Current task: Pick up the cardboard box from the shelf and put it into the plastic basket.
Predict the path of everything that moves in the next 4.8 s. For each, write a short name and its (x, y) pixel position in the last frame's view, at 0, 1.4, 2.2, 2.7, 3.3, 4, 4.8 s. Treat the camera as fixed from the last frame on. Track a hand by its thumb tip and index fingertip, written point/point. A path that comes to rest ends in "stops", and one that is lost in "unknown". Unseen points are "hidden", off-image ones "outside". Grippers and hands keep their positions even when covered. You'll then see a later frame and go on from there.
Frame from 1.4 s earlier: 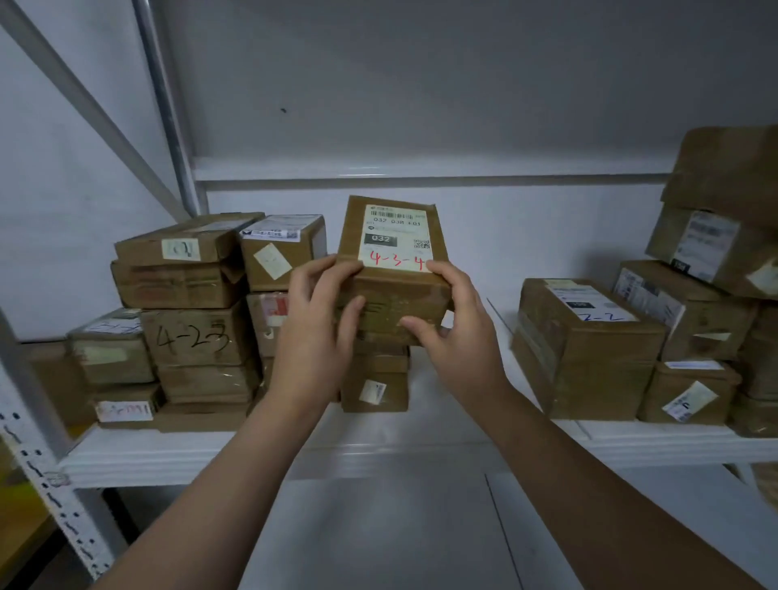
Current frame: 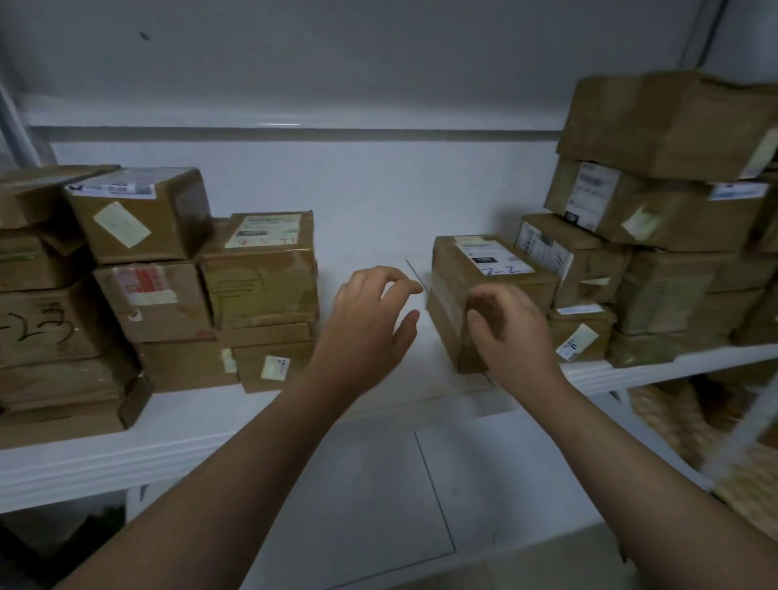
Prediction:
cardboard box marked 2-2 in blue: (486, 292) (502, 286) (477, 336) (519, 427) outside outside outside
left hand: (412, 311)/(413, 292) (458, 279)/(454, 295) (425, 326)/(419, 285) (478, 457)/(443, 376) outside outside outside
right hand: (472, 312)/(469, 295) (545, 301)/(541, 277) (526, 333)/(515, 286) (599, 454)/(608, 403) outside outside outside

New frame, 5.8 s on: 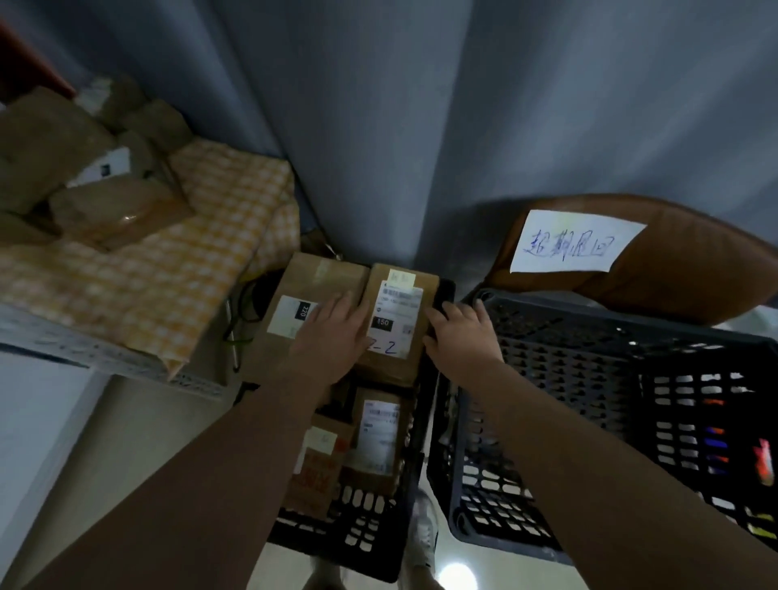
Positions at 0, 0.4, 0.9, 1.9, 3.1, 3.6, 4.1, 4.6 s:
left hand: (370, 330)/(366, 292) (162, 303)/(122, 247) unknown
right hand: (424, 327)/(427, 302) (271, 268)/(268, 230) unknown

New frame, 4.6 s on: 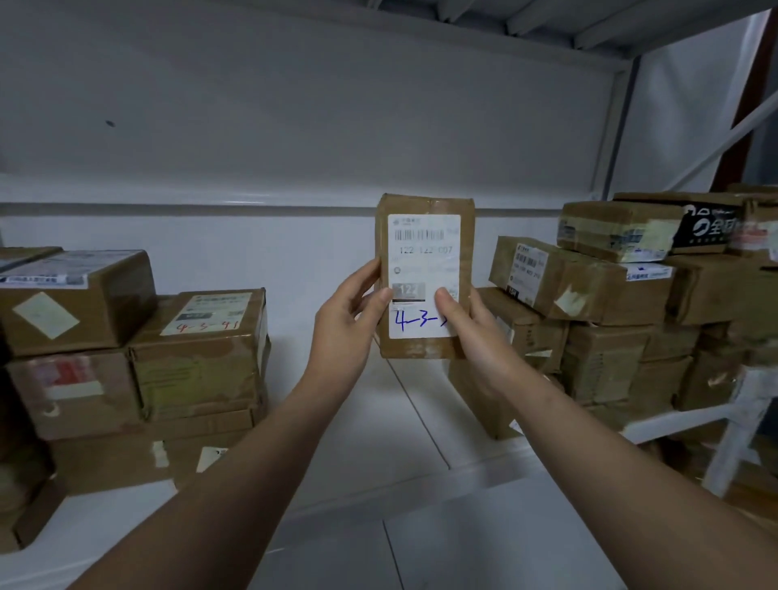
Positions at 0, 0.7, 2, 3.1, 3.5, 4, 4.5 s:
cardboard box marked 4-3-5 in blue: (424, 276) (384, 296) (301, 422) stops
long cardboard box with 15H label: (543, 279) (543, 279) (543, 279) (545, 276) (533, 263) (494, 244) (444, 260)
left hand: (384, 291)/(380, 254) (393, 383)/(372, 304) (312, 407)/(323, 379) (514, 303)/(508, 269) (500, 297)/(479, 235) (478, 287)/(448, 198) (416, 266)/(393, 239)
right hand: (433, 292)/(433, 273) (408, 326)/(433, 280) (365, 384)/(367, 353) (549, 283)/(577, 252) (567, 275)/(572, 241) (580, 228)/(591, 205) (545, 266)/(539, 227)

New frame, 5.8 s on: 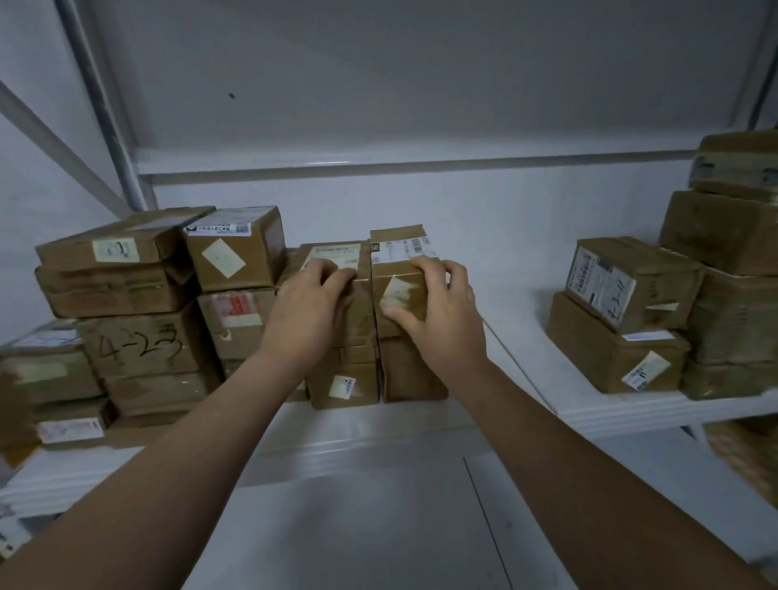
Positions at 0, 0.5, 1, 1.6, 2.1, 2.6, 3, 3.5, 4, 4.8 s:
long cardboard box with 15H label: (405, 277) (411, 294) stops
cardboard box marked 4-3-11 in black: (632, 283) (632, 283) (632, 283) (620, 282) (600, 243) (569, 273) (572, 266) (481, 162) (328, 213) (329, 225)
left hand: (347, 293)/(347, 268) (365, 291)/(374, 258) (545, 312)/(543, 297) (592, 327)/(580, 306) (606, 281)/(584, 261) (568, 325)/(569, 275) (609, 326)/(574, 270) (468, 225)/(456, 181) (294, 211)/(287, 161) (422, 239)/(424, 199)
right hand: (387, 305)/(417, 257) (435, 300)/(447, 253) (625, 305)/(641, 281) (615, 278)/(637, 245) (682, 280)/(685, 265) (638, 318)/(635, 272) (643, 301)/(651, 254) (500, 230)/(540, 155) (329, 208)/(349, 153) (463, 230)/(464, 203)

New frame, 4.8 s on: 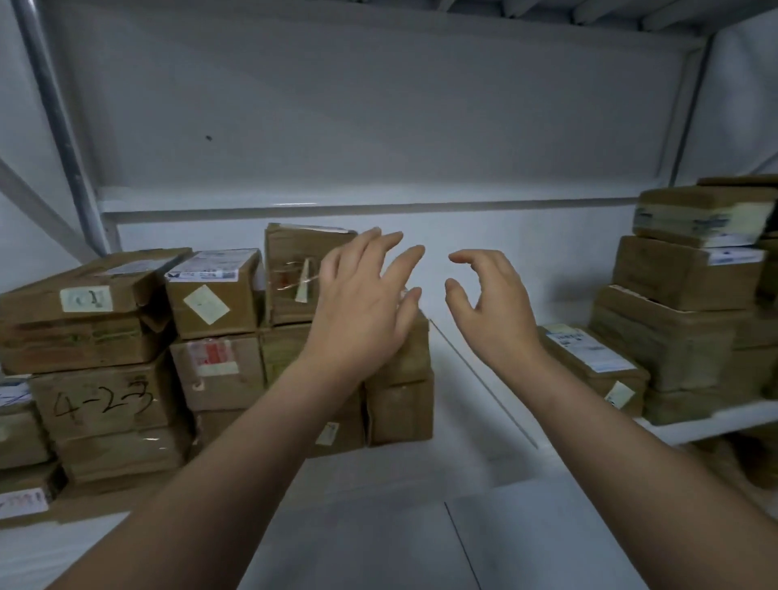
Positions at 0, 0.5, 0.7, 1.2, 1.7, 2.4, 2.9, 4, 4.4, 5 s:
cardboard box with blue-cornered label and yellow note: (592, 369) (592, 369) (593, 367) (590, 363) (580, 342) (591, 356) (591, 365) outside outside outside
left hand: (414, 286)/(413, 247) (578, 408)/(566, 374) (616, 395)/(595, 356) (578, 362)/(572, 369) (580, 392)/(557, 351) (579, 373)/(561, 341) (576, 378)/(544, 349) outside outside outside
right hand: (450, 275)/(448, 250) (624, 399)/(616, 382) (648, 398)/(639, 377) (640, 380)/(637, 361) (623, 370)/(619, 358) (630, 368)/(619, 334) (630, 378)/(623, 347) outside outside outside

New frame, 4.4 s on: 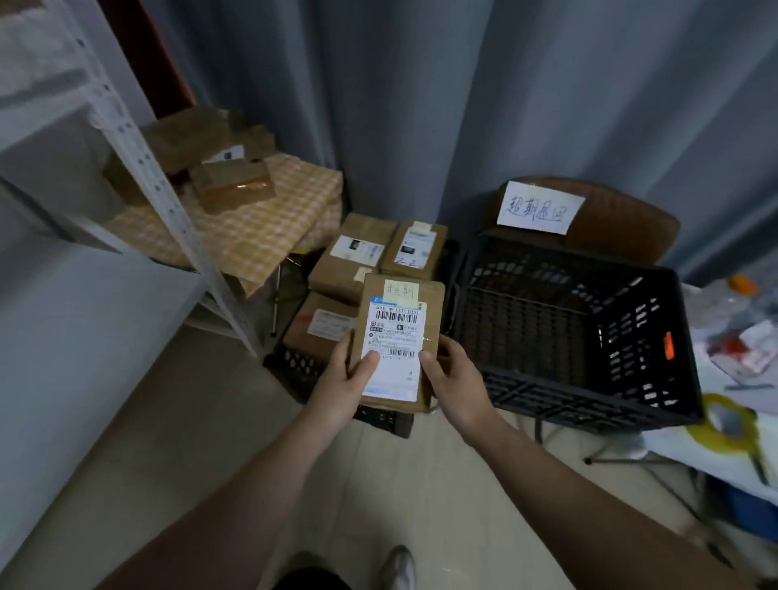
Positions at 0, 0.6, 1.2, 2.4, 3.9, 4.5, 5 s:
cardboard box with blue-cornered label and yellow note: (396, 342) (394, 327) (403, 314) (390, 310) hidden hidden hidden
left hand: (378, 349)/(368, 324) (370, 343)/(368, 334) (385, 341)/(384, 309) (333, 258)/(329, 238) unknown
right hand: (421, 350)/(431, 333) (404, 344)/(416, 328) (419, 334)/(431, 312) (386, 265)/(391, 263) unknown

